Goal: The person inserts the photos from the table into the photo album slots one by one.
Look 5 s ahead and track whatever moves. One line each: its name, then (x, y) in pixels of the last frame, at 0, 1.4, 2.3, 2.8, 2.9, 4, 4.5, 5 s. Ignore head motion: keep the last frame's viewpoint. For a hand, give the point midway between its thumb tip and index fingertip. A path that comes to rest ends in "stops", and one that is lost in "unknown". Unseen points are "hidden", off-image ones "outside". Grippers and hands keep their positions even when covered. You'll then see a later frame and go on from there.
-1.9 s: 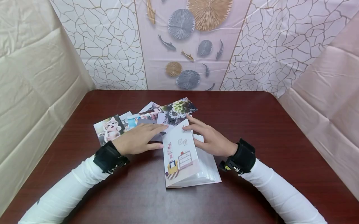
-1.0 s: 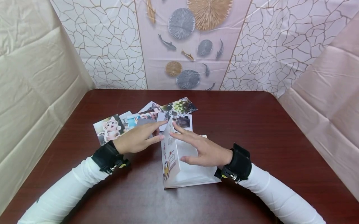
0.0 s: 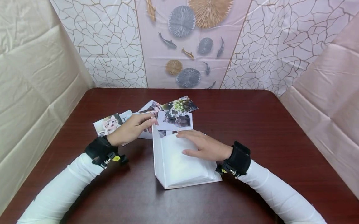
white photo album: (179, 160) (168, 162) (171, 167) stops
left hand: (161, 123) (144, 140) (153, 142) (159, 126) (160, 125) (165, 121) (164, 126) (165, 126)

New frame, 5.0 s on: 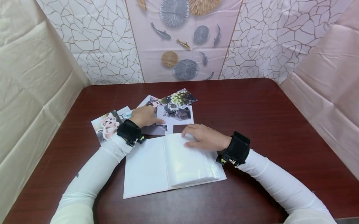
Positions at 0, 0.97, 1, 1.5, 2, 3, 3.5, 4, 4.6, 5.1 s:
photo of a gray cat on a white background: (175, 114) (175, 115) (175, 115) (170, 115) (164, 116) (143, 114) (148, 111) (156, 112) (160, 114) (161, 115)
left hand: (163, 121) (164, 120) (164, 120) (160, 119) (152, 117) (133, 104) (137, 103) (145, 104) (149, 104) (151, 104)

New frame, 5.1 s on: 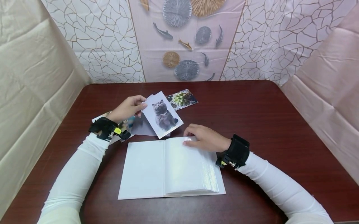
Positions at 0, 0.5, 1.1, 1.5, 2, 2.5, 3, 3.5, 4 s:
photo of a gray cat on a white background: (162, 114) (164, 115) (166, 112) (167, 109) (170, 109) (171, 108) (172, 111) (172, 113) (172, 114)
left hand: (152, 104) (154, 105) (154, 104) (154, 104) (157, 106) (158, 106) (159, 107) stops
right hand: (187, 141) (191, 139) (191, 137) (191, 135) (193, 133) (192, 133) (192, 133) (195, 132) (195, 125)

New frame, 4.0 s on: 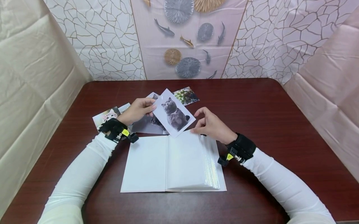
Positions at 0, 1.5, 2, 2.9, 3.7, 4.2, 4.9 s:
photo of a gray cat on a white background: (173, 113) (178, 114) (179, 114) (180, 118) (180, 121) (181, 123) (181, 126)
left hand: (161, 106) (171, 100) (173, 103) (176, 105) (175, 108) (176, 109) (177, 111)

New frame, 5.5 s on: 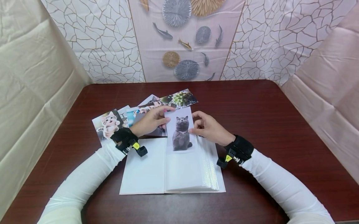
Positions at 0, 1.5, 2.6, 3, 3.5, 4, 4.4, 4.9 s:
photo of a gray cat on a white background: (181, 130) (181, 137) (182, 144) (182, 147) (182, 150) (183, 155) (184, 158) (184, 160)
left hand: (177, 115) (177, 119) (178, 125) (178, 126) (179, 129) (180, 132) stops
right hand: (192, 124) (193, 122) (193, 126) (193, 127) (193, 129) (193, 131) stops

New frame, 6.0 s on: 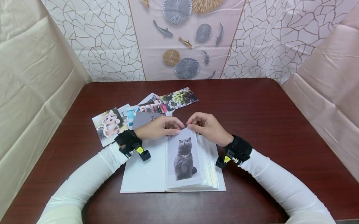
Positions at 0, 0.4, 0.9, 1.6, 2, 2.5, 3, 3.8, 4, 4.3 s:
photo of a gray cat on a white background: (184, 157) (184, 158) (181, 156) (170, 152) hidden hidden hidden hidden hidden hidden
left hand: (185, 130) (184, 133) (182, 131) (172, 126) (168, 125) (163, 127) (161, 131) (164, 136) stops
right hand: (192, 125) (192, 124) (192, 122) (189, 132) (189, 134) (189, 136) (189, 139) (190, 143) stops

